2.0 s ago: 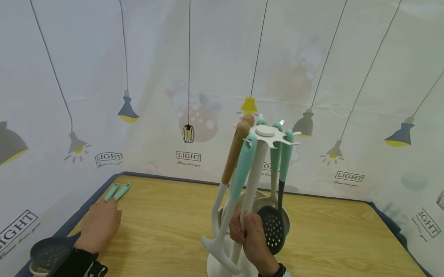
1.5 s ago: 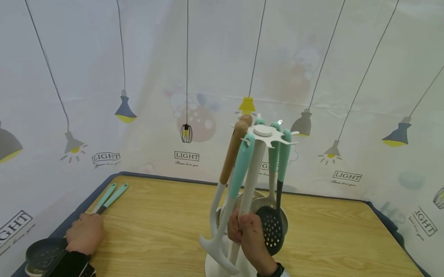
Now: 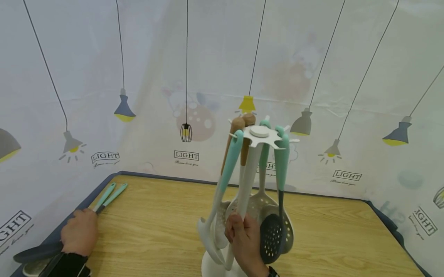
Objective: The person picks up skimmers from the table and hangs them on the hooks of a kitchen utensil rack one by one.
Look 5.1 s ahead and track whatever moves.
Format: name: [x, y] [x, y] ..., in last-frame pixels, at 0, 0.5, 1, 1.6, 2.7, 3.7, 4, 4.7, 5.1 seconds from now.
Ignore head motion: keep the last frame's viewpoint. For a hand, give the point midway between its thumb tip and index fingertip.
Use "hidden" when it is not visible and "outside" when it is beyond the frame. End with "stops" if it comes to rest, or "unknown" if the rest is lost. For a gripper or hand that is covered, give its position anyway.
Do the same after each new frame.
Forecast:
white utensil rack with hooks: [243, 200] [248, 199] [255, 199] stops
dark gray skimmer with mint handle: [80, 230] [82, 230] [89, 226] [105, 220] [125, 218] [153, 213] [164, 213] [193, 217] [205, 217]
left hand: [94, 218] [95, 215] [103, 214] [117, 210] [134, 213] [162, 207] [172, 210] [198, 217] [209, 219]
right hand: [232, 216] [234, 215] [241, 212] stops

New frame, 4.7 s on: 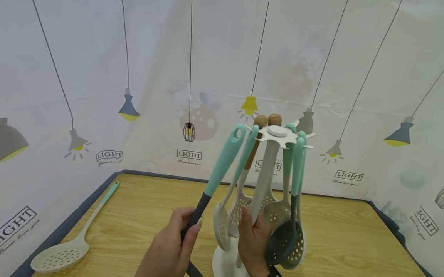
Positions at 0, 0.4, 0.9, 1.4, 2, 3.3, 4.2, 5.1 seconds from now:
dark gray skimmer with mint handle: [198, 212] [210, 212] [216, 214] [221, 215] [232, 213] [238, 211] stops
left hand: [201, 214] [212, 216] [218, 220] [223, 221] [232, 221] [174, 210] [101, 212] [105, 215]
right hand: [243, 212] [243, 212] [243, 211] [243, 211] [244, 212] [240, 220] [245, 218] [244, 224]

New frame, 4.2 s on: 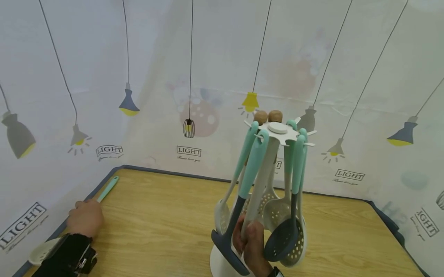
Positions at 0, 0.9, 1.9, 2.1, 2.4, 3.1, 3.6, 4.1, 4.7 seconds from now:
dark gray skimmer with mint handle: [237, 209] [234, 210] [229, 199] [230, 196] [230, 196] [232, 191] [233, 190] [232, 191] [230, 194]
white skimmer with mint handle: [82, 225] [87, 219] [119, 204] [124, 202] [132, 199] [150, 195] [168, 197] [194, 200] [218, 204]
left hand: [100, 208] [104, 210] [130, 194] [137, 193] [144, 195] [161, 191] [178, 196] [203, 201] [223, 206]

